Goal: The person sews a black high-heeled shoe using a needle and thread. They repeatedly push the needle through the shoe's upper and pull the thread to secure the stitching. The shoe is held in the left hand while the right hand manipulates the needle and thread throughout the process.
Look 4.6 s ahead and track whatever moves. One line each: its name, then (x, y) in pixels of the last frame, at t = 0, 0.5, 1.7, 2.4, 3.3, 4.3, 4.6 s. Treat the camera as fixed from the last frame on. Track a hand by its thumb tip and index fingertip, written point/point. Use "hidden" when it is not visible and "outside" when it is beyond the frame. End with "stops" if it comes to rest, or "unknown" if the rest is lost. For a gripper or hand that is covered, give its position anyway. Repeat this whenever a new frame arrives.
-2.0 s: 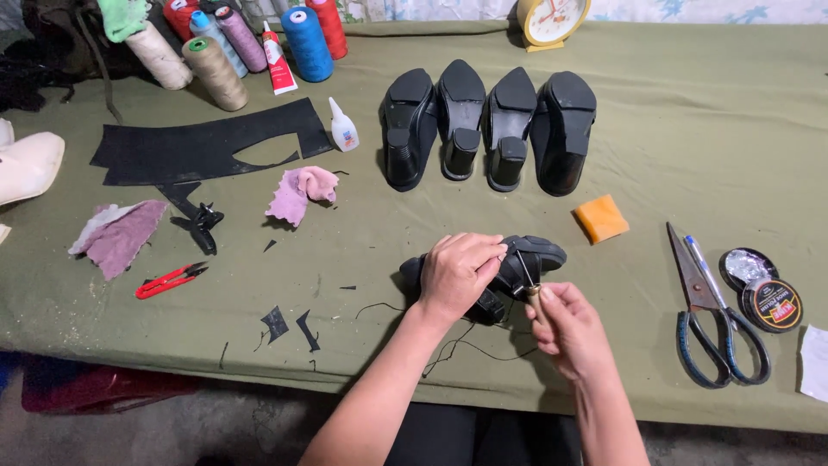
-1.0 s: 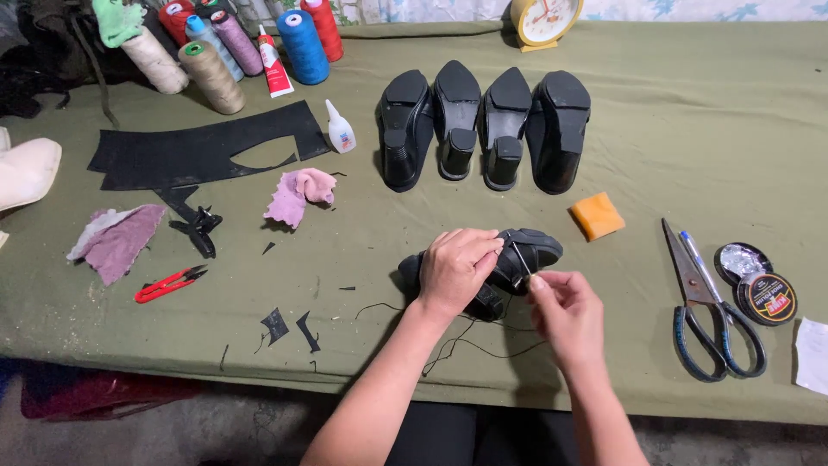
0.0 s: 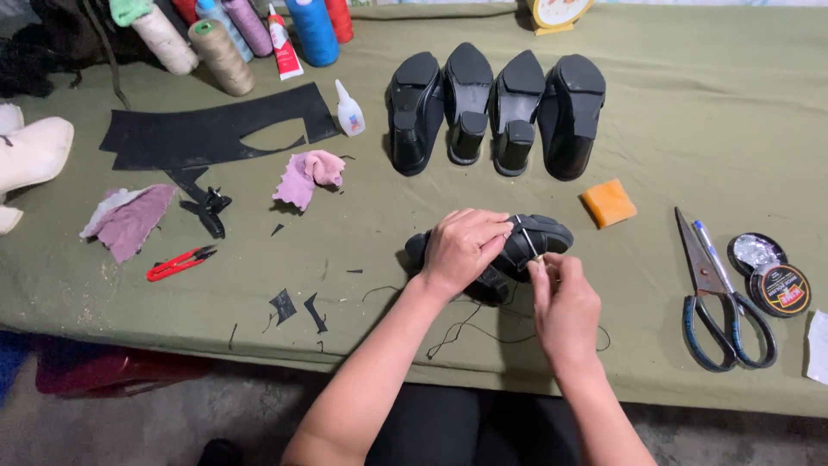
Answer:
left hand: (501, 232)/(512, 230) (506, 236)/(516, 233) (510, 244)/(511, 239) (515, 224)/(522, 218) (513, 215)/(515, 210) (524, 213)/(525, 210) (539, 215)/(542, 213)
right hand: (531, 265)/(547, 260) (525, 271)/(540, 266) (528, 282)/(543, 266) (521, 281)/(546, 272) stops

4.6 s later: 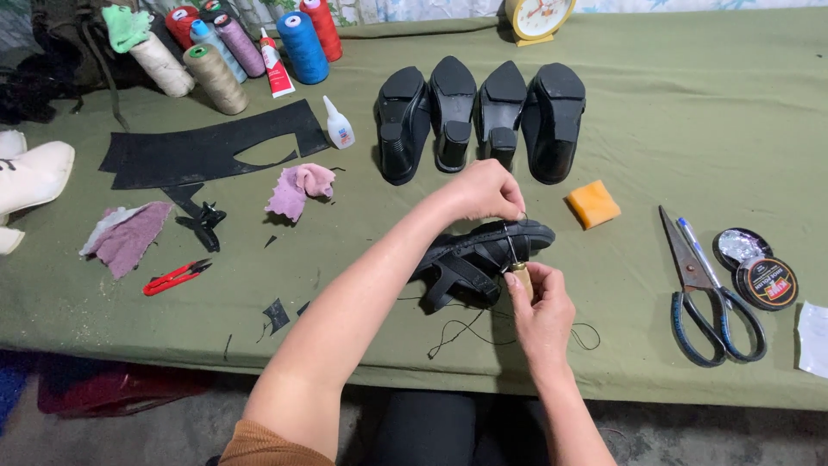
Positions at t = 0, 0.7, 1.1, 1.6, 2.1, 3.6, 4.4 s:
left hand: (520, 215)/(523, 213) (525, 227)/(529, 222) (522, 217)/(522, 205) (496, 213)/(496, 203) (494, 219)/(497, 207) (495, 242)/(501, 245) (493, 231)/(499, 232)

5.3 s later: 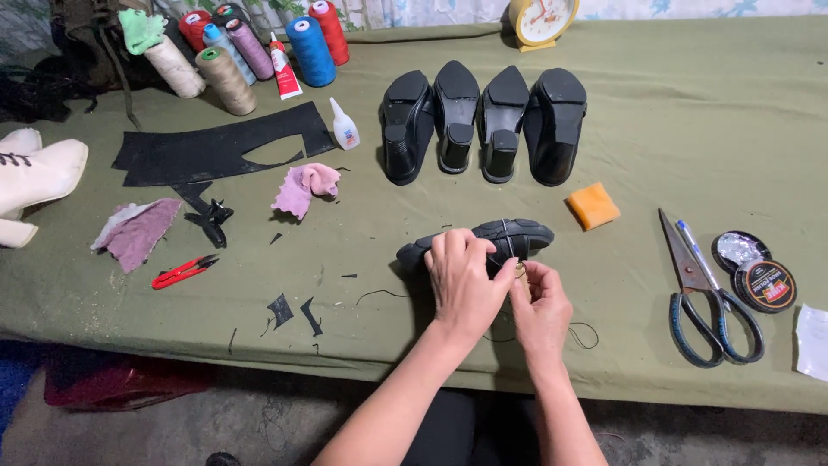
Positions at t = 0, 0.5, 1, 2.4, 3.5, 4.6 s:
black sewing thread: (492, 337) (492, 337) (470, 322) stops
left hand: (512, 260)/(489, 255) (501, 243)/(500, 243) (497, 216)/(499, 223) (483, 218)/(485, 230) (519, 210)/(515, 221) (487, 206)/(491, 213)
right hand: (516, 280)/(524, 265) (504, 276)/(522, 264) (509, 269)/(521, 264) stops

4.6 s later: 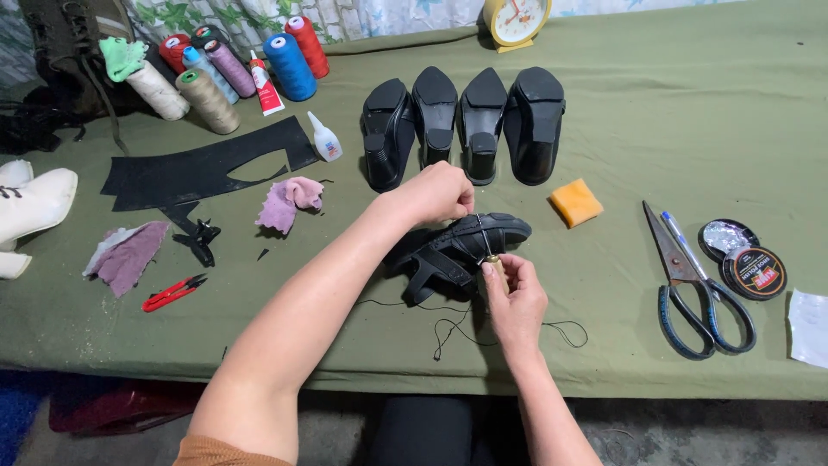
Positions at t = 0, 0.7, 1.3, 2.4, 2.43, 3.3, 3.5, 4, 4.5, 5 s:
black strappy sandal: (457, 254) (457, 253) (450, 254) (440, 245) stops
left hand: (464, 209)/(468, 215) (466, 228)/(463, 232) (461, 235)/(462, 236) (461, 231)/(466, 228) (462, 231)/(466, 228) (472, 232)/(468, 235) (471, 232)/(468, 237) (472, 230)/(468, 234) (471, 225)/(467, 229) (469, 224)/(464, 223)
right hand: (486, 265)/(500, 258) (486, 265)/(498, 261) (481, 281)/(503, 272) (498, 268)/(497, 267) (497, 268)/(496, 267) (494, 277)/(510, 269) (492, 276)/(498, 273) (501, 274)/(482, 280) (498, 274)/(509, 269) (490, 273)/(503, 268)

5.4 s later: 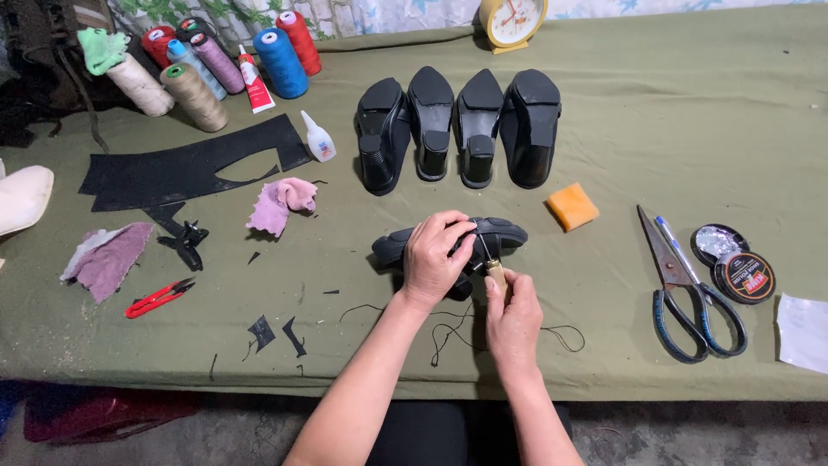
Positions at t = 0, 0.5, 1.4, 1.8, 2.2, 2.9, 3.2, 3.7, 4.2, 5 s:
right hand: (486, 278)/(503, 275) (488, 278)/(502, 274) (495, 270)/(481, 279) (500, 274)/(482, 284) (493, 274)/(499, 279) (491, 274)/(482, 284) (490, 271)/(482, 283) (475, 278)/(500, 272) (487, 271)/(484, 280) (489, 275)/(495, 280)

